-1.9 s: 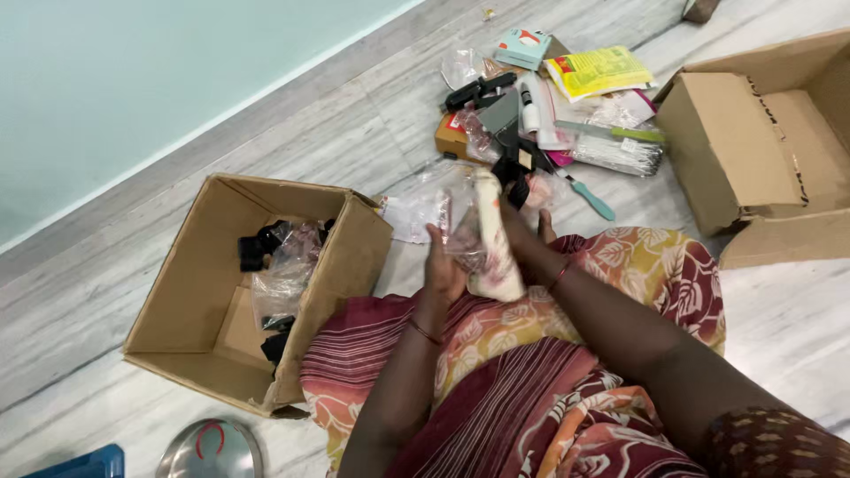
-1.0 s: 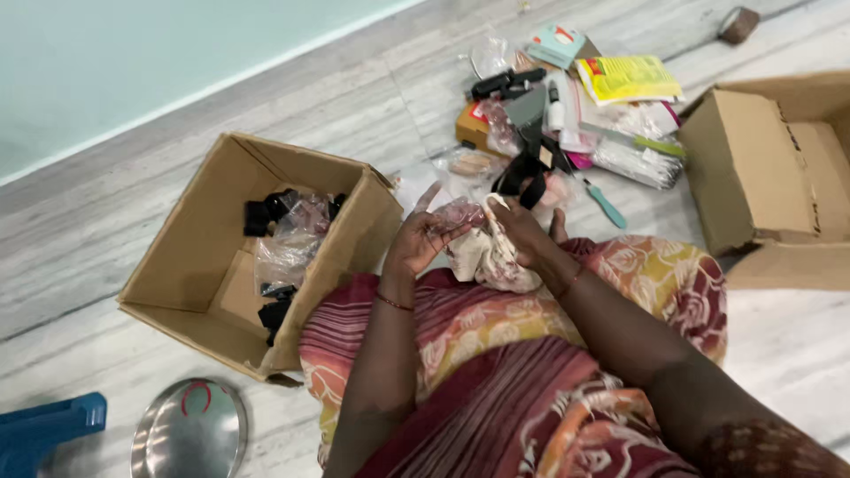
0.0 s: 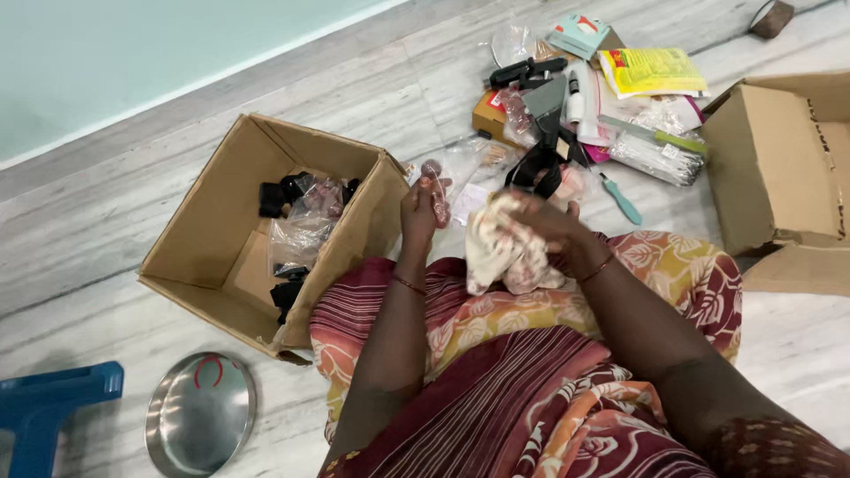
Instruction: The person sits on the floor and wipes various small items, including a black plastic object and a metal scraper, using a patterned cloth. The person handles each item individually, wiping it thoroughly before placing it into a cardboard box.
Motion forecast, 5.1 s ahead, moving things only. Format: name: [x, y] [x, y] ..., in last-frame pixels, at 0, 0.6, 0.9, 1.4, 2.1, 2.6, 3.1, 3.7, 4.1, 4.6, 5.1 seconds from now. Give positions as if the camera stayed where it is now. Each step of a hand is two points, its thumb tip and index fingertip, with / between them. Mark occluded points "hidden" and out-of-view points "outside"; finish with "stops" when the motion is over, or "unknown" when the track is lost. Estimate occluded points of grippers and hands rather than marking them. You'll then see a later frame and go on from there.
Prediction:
cream floral cloth: [505, 248] [512, 217] [502, 250] [504, 257] [502, 264] [527, 214] [547, 220] [477, 265] [473, 265] [507, 271] [495, 263]
clear plastic bag with round maroon pieces: [445, 183] [451, 189] [471, 206] [455, 212] [452, 221] [445, 185] [407, 181] [364, 176] [282, 206] [306, 213] [306, 213]
small black plastic clamp: hidden hidden hidden hidden hidden hidden hidden [498, 222] [498, 222] [490, 219] [470, 219]
left hand: [427, 178]/[445, 182] [439, 181]/[445, 163] [433, 180]/[448, 178] [416, 185]/[413, 187] [422, 192]/[425, 196] [390, 172]/[416, 162] [470, 210]/[476, 192] [338, 175]/[350, 167] [254, 215]/[257, 211] [496, 260]/[520, 231] [485, 240]/[485, 231]
right hand: [499, 207]/[492, 198] [527, 171]/[523, 161] [495, 196]/[481, 201] [489, 214]/[496, 221] [482, 230]/[489, 223] [539, 167]/[531, 162] [477, 237]/[475, 199] [448, 272]/[433, 259] [448, 297]/[440, 272] [463, 305]/[466, 299] [469, 300]/[462, 286]

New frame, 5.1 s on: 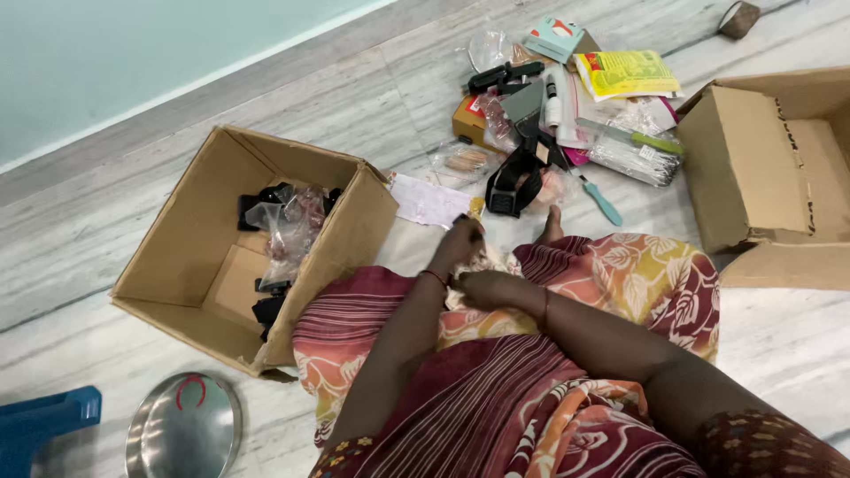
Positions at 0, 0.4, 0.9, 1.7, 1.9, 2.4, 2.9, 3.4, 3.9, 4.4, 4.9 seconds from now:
cream floral cloth: [489, 267] [519, 214] [543, 210] [519, 244] [492, 261] [484, 264] [509, 235] [524, 237] [522, 239] [523, 243] [516, 244]
small black plastic clamp: [464, 223] [427, 196] [473, 209] [481, 219] [483, 221] [489, 207] [460, 178] [489, 204] [492, 206] [491, 208] [487, 215]
left hand: [479, 244]/[478, 235] [420, 190]/[413, 193] [483, 222]/[484, 198] [444, 204]/[450, 210] [453, 200]/[459, 216] [453, 198]/[471, 208] [443, 194]/[452, 186] [480, 223]/[479, 213] [458, 203]/[473, 214] stops
right hand: [463, 303]/[456, 290] [566, 156]/[548, 151] [490, 223]/[488, 203] [472, 236]/[467, 212] [489, 206]/[479, 199] [487, 210]/[483, 202] [520, 186]/[519, 174] [496, 213]/[497, 202] [505, 220]/[493, 187] [505, 222]/[495, 202] [498, 210]/[498, 199]

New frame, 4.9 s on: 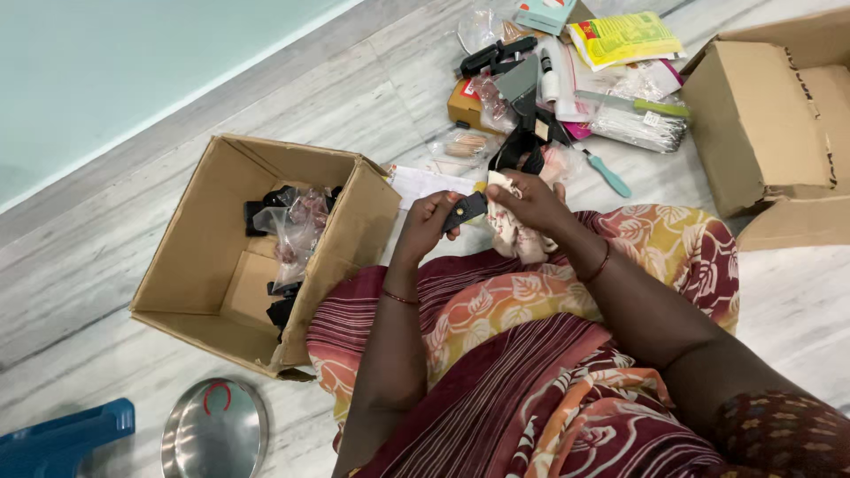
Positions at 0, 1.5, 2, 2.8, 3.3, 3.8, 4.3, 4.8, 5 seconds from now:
cream floral cloth: [514, 226] [525, 224] [511, 220] [520, 220] [487, 242] [529, 204] [479, 249] [495, 246] [498, 238]
small black plastic clamp: [466, 210] [459, 204] [462, 207] [457, 190] [454, 169] [497, 208] [448, 219] [471, 233] [474, 219]
left hand: [452, 194]/[469, 203] [438, 188]/[452, 196] [447, 191]/[459, 205] [443, 183]/[460, 187] [450, 186]/[454, 170] [480, 207]/[492, 197] [417, 176]/[432, 184] [455, 184]/[462, 194] [455, 184]/[463, 188]
right hand: [491, 192]/[492, 180] [509, 184]/[503, 184] [485, 204]/[483, 187] [506, 170]/[508, 165] [476, 216]/[468, 203] [537, 146]/[539, 137] [461, 224]/[462, 211] [473, 217]/[471, 198] [482, 201]/[484, 187]

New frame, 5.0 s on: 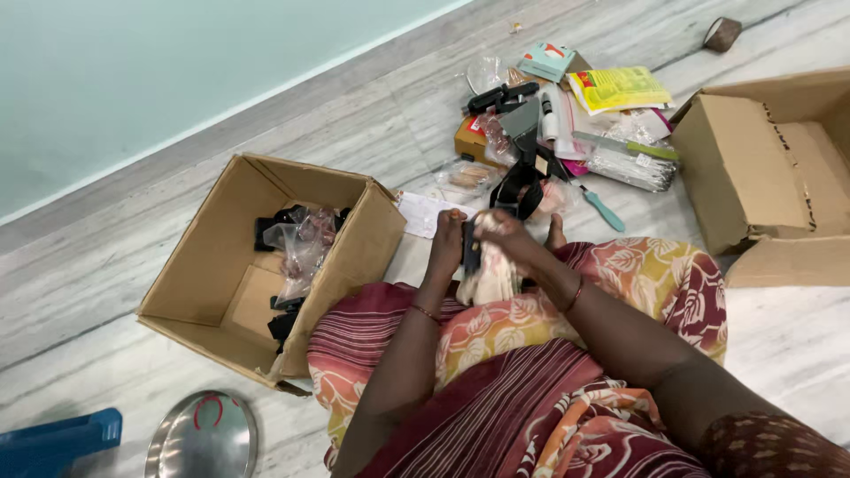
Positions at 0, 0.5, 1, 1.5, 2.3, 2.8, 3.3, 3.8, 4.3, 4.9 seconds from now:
cream floral cloth: [493, 266] [473, 278] [506, 240] [508, 243] [472, 288] [490, 248] [496, 248] [491, 239] [510, 231] [604, 169]
small black plastic clamp: [470, 247] [441, 221] [479, 231] [486, 236] [446, 272] [467, 215] [472, 217] [341, 226] [228, 233] [277, 272]
left hand: [454, 213]/[461, 217] [427, 213]/[443, 214] [465, 219]/[482, 222] [477, 220]/[488, 234] [407, 207]/[431, 207] [468, 222]/[468, 209] [461, 214]/[470, 202] [470, 212]/[476, 203] [248, 238]/[247, 234] [446, 203]/[449, 199]
right hand: [478, 229]/[481, 218] [454, 261]/[449, 234] [498, 208]/[504, 197] [510, 202]/[513, 194] [455, 259]/[462, 250] [487, 219]/[483, 202] [493, 215]/[495, 202] [486, 207]/[491, 195] [503, 193]/[507, 185] [678, 108]/[691, 94]

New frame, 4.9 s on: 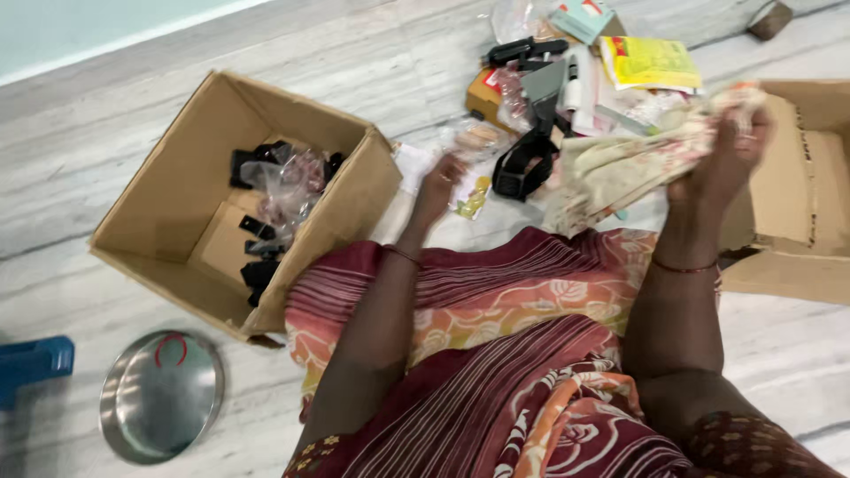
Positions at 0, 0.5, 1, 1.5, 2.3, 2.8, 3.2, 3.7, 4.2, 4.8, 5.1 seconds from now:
cream floral cloth: [635, 163] [675, 163] [669, 162] [521, 225] [485, 228] [527, 231] [516, 243] [519, 242] [521, 239] [541, 197] [519, 202]
black strap with plastic mount: [527, 162] [545, 161] [513, 175] [485, 176] [464, 178] [460, 193] [464, 195] [477, 209] [497, 220] [458, 201] [467, 200]
clear bag of peach-pink items: hidden [570, 181] [573, 168] [572, 161] stops
left hand: [457, 174]/[461, 171] [547, 199]/[529, 150] [482, 171]/[492, 163] [452, 190]/[477, 184] [440, 180]/[451, 153] [453, 173]/[460, 154] [467, 176]/[480, 174] [461, 184]/[478, 192] [496, 200]/[504, 174] [451, 179]/[438, 177] [478, 201]/[472, 178]
right hand: [731, 110]/[746, 96] [746, 128]/[766, 120] [715, 126]/[738, 115] [479, 221]/[469, 199] [483, 216]/[478, 196] [522, 200]/[506, 183] [480, 217]/[488, 197] [504, 194]/[502, 194] [519, 179]/[505, 190] [560, 171]/[563, 147] [488, 219]/[478, 195]

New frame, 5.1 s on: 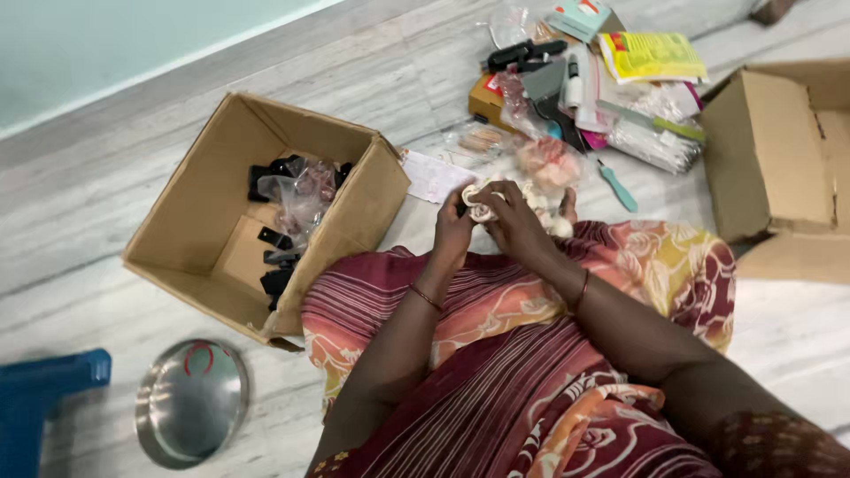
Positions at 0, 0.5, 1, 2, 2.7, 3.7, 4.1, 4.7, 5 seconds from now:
cream floral cloth: [518, 206] [530, 210] [533, 211] [514, 230] [478, 218] [497, 247] [489, 246] [486, 243] [497, 233]
black strap with plastic mount: [464, 206] [474, 191] [489, 214] [420, 198] [461, 223] [488, 200] [489, 203] [487, 204] [485, 249]
left hand: [478, 205]/[472, 183] [462, 191]/[463, 180] [457, 192]/[476, 182] [381, 180]/[406, 158] [412, 187]/[440, 168] [442, 189]/[435, 178] [470, 195]/[477, 187] [459, 205]/[485, 205] [464, 206]/[483, 206]
right hand: [489, 223]/[477, 200] [481, 241]/[471, 219] [512, 203]/[516, 179] [513, 201]/[512, 182] [503, 197]/[473, 206] [529, 213]/[542, 172] [492, 210]/[496, 202] [495, 238]/[477, 209] [501, 214]/[488, 188]

